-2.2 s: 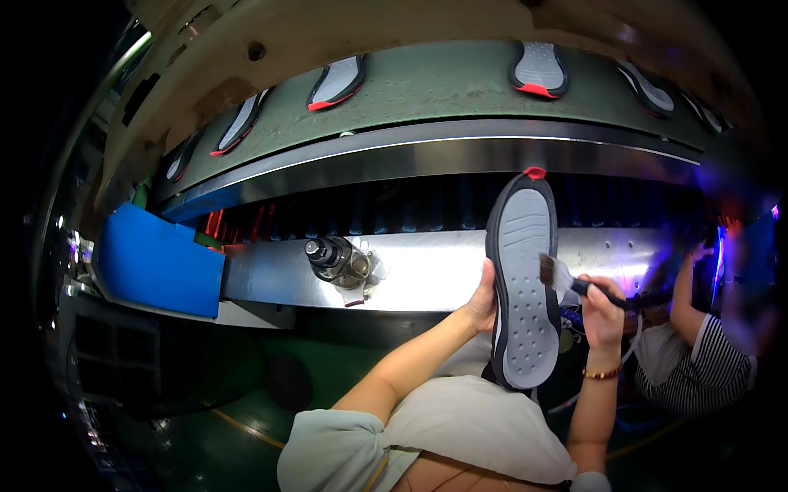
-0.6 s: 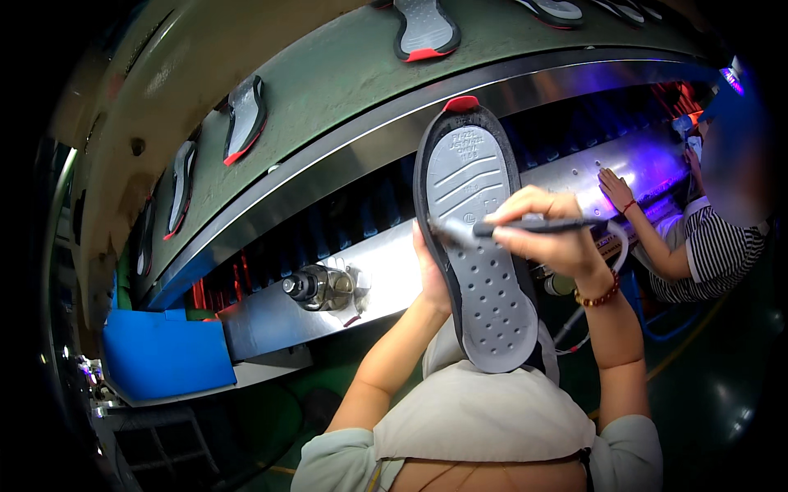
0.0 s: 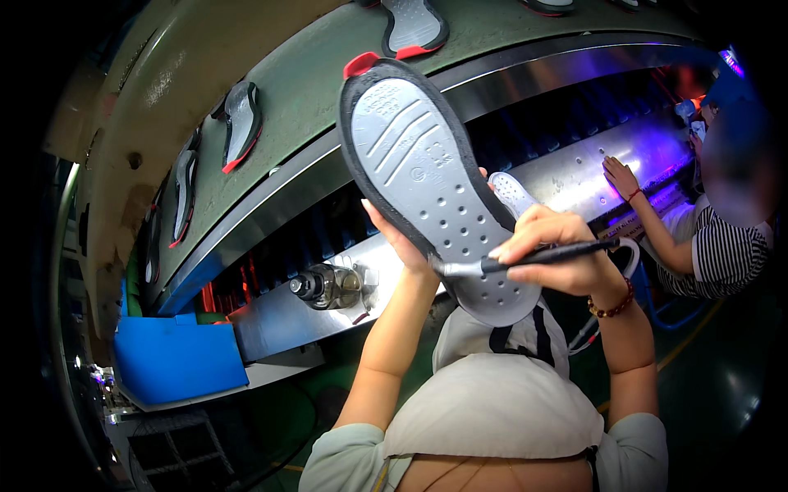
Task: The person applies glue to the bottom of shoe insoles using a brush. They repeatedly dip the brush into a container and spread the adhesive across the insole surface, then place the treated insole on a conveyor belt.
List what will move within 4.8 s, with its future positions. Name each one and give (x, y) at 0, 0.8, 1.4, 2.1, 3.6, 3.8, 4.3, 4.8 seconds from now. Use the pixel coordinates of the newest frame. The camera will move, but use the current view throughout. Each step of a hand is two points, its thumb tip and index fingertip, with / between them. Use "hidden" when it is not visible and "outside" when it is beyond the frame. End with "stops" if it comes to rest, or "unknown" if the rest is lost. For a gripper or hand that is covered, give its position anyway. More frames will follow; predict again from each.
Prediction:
black-handled glue brush: (517, 260) (541, 260) (524, 286) (563, 298) (512, 279) (533, 326) (525, 287) (554, 269)
gray and black sole with red tip: (433, 191) (425, 185) (494, 173) (504, 266) (462, 227) (447, 229) (433, 216) (431, 193)
left hand: (362, 201)/(438, 155) (343, 189)/(413, 136) (421, 234)/(464, 212) (450, 239)/(487, 244) (397, 207)/(457, 179) (380, 211)/(444, 181) (355, 208)/(414, 163) (339, 173)/(398, 133)
right hand: (518, 275)/(510, 260) (545, 270)/(540, 255) (530, 303)/(521, 288) (564, 314)/(551, 304) (508, 283)/(504, 274) (525, 324)/(520, 315) (527, 301)/(521, 288) (560, 287)/(558, 270)

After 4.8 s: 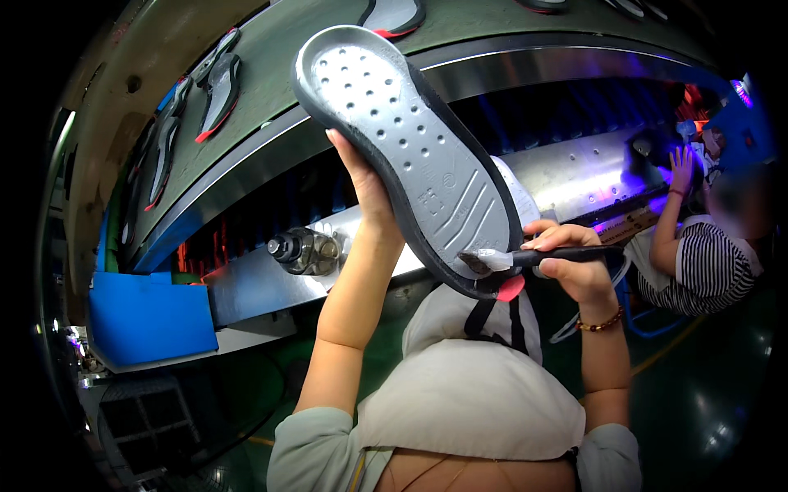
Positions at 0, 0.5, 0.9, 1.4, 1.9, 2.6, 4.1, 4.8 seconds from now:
black-handled glue brush: (536, 257) (495, 272) (479, 285) (512, 269) (520, 293) (537, 282) (527, 265) (624, 253)
gray and black sole with red tip: (416, 166) (428, 139) (435, 137) (480, 139) (508, 166) (505, 247) (497, 230) (479, 51)
left hand: (324, 136)/(390, 102) (373, 201)/(442, 160) (383, 187)/(435, 160) (410, 176)/(461, 166) (436, 183)/(483, 183) (466, 226)/(484, 243) (441, 225)/(467, 236) (422, 50)/(476, 45)
right hand: (540, 277)/(539, 259) (492, 285)/(491, 268) (483, 286)/(483, 269) (511, 276)/(505, 260) (524, 303)/(517, 289) (537, 298)/(529, 293) (534, 269)/(528, 253) (637, 271)/(635, 256)

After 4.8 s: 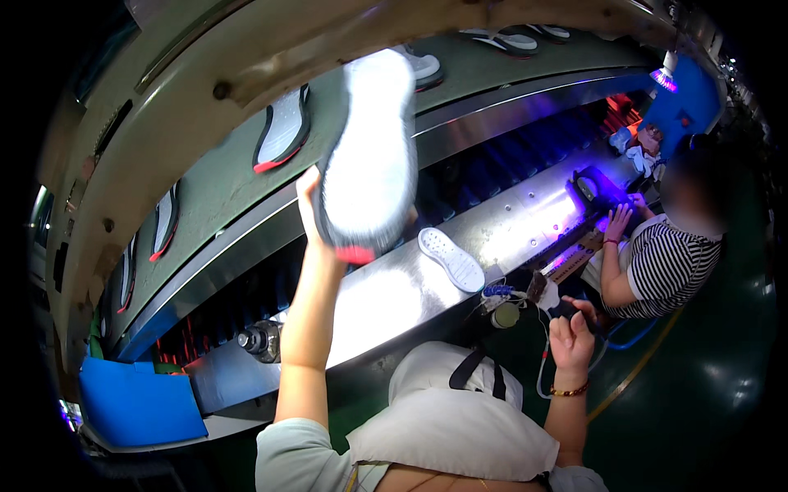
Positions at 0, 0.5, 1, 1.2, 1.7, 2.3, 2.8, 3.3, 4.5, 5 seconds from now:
black-handled glue brush: (560, 306) (574, 320) (581, 307) (573, 304) (578, 313) (586, 287) (479, 238) (405, 291) (443, 334) (457, 340)
gray and black sole with red tip: (369, 154) (406, 76) (435, 69) stops
gray and black sole with red tip: (422, 69) (422, 69) (422, 69) (486, 57) (506, 85) (485, 223) (446, 280) (414, 282) (399, 265) (370, 256)
left hand: (317, 167)/(367, 146) (380, 39)/(403, 57) (447, 21)/(428, 14) (510, 54)/(499, 35) (517, 109)/(497, 102) (406, 235)/(471, 226) (382, 274)/(441, 260) (359, 287)/(403, 269) (328, 278)/(381, 242) (302, 273)/(360, 219)
right hand: (577, 320)/(574, 305) (587, 331)/(588, 321) (595, 317)/(595, 309) (587, 311)/(587, 303) (595, 319)/(594, 312) (598, 303)/(600, 287) (484, 236)/(480, 227) (396, 294)/(396, 282) (443, 342)/(435, 328) (458, 349)/(454, 336)

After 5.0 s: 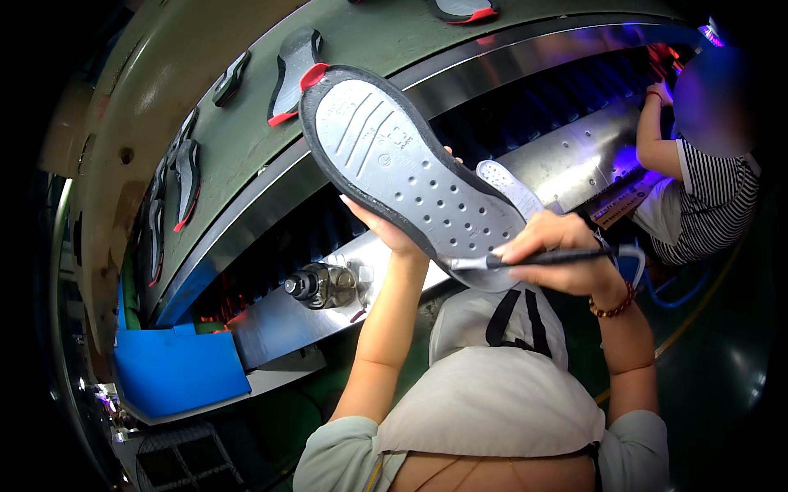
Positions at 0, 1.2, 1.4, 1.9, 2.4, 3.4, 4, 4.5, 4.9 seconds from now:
black-handled glue brush: (517, 260) (525, 270) (540, 261) (565, 277) (566, 251) (553, 221) (547, 278) (538, 212) (554, 244)
gray and black sole with red tip: (412, 182) (503, 169) (511, 202) (507, 231) (499, 227) (494, 221) (462, 195) (460, 192) (449, 180)
left hand: (341, 194)/(404, 134) (420, 214)/(460, 192) (448, 203)/(477, 199) (458, 223)/(482, 226) (436, 223)/(467, 216) (433, 178)/(493, 169) (384, 170)/(439, 140) (367, 176)/(428, 126) (348, 174)/(406, 118)
right hand: (517, 270)/(514, 254) (527, 292)/(519, 276) (540, 284)/(531, 271) (561, 290)/(553, 283) (567, 269)/(562, 259) (553, 229)/(551, 217) (538, 277)/(537, 269) (528, 238)/(527, 226) (553, 256)/(551, 244)

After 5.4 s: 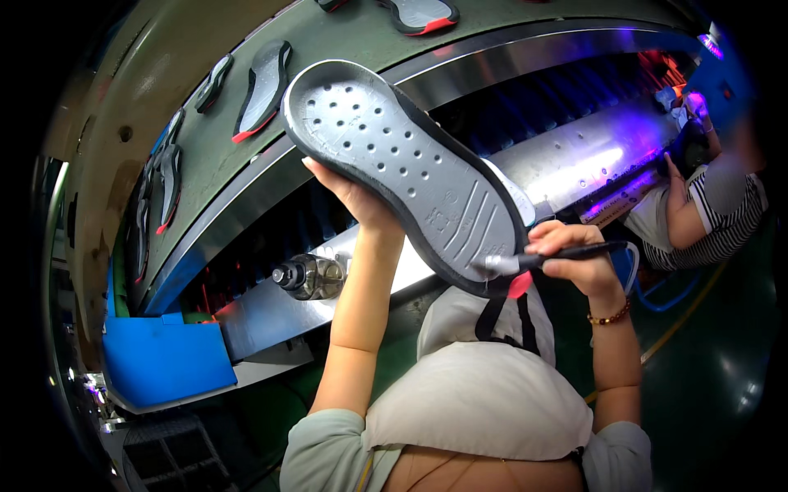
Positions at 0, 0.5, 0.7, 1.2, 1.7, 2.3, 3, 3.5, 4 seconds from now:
black-handled glue brush: (542, 258) (538, 254) (542, 255) (537, 250) (520, 246) (511, 252) (533, 225) (536, 226) (558, 249)
gray and black sole with red tip: (410, 178) (427, 155) (433, 156) (449, 142) (466, 133) (463, 119) (473, 116) (493, 121) (518, 212)
left hand: (306, 162)/(363, 112) (406, 194)/(418, 141) (433, 205)/(412, 138) (353, 227)/(430, 156) (373, 220)/(454, 174) (397, 207)/(458, 165) (382, 178)/(458, 147) (397, 155)/(465, 146) (457, 182)/(493, 193)
right hand: (543, 275)/(540, 259) (550, 259)/(548, 240) (553, 260)/(551, 242) (546, 256)/(542, 239) (530, 250)/(525, 237) (513, 267)/(516, 250) (532, 246)/(527, 229) (538, 244)/(531, 229) (561, 269)/(552, 262)

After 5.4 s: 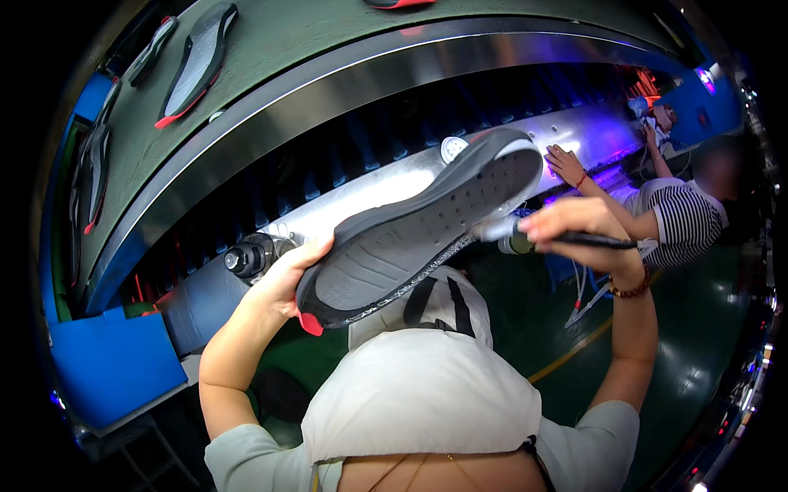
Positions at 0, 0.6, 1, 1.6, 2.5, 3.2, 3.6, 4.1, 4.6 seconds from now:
black-handled glue brush: (542, 232) (538, 192) (583, 212) (589, 218) (597, 218) (597, 222) (593, 211) (591, 218) (602, 199)
gray and black sole with red tip: (419, 234) (450, 201) (493, 119) outside outside outside stops
gray and black sole with red tip: outside outside outside outside outside (624, 18) (601, 22) (621, 42) (534, 141)
left hand: (323, 232)/(357, 239) (381, 203)/(415, 214) (402, 116)/(456, 133) outside outside (608, 6)/(591, 10) (588, 22)/outside (596, 21)/(580, 24) (529, 141)/(516, 143)
right hand: (541, 250)/(537, 240) (534, 193)/(532, 180) (595, 222)/(589, 209) (600, 222)/(596, 214) (607, 223)/(605, 215) (606, 225)/(603, 218) (604, 215)/(600, 207) (604, 221)/(600, 213) (616, 206)/(610, 197)

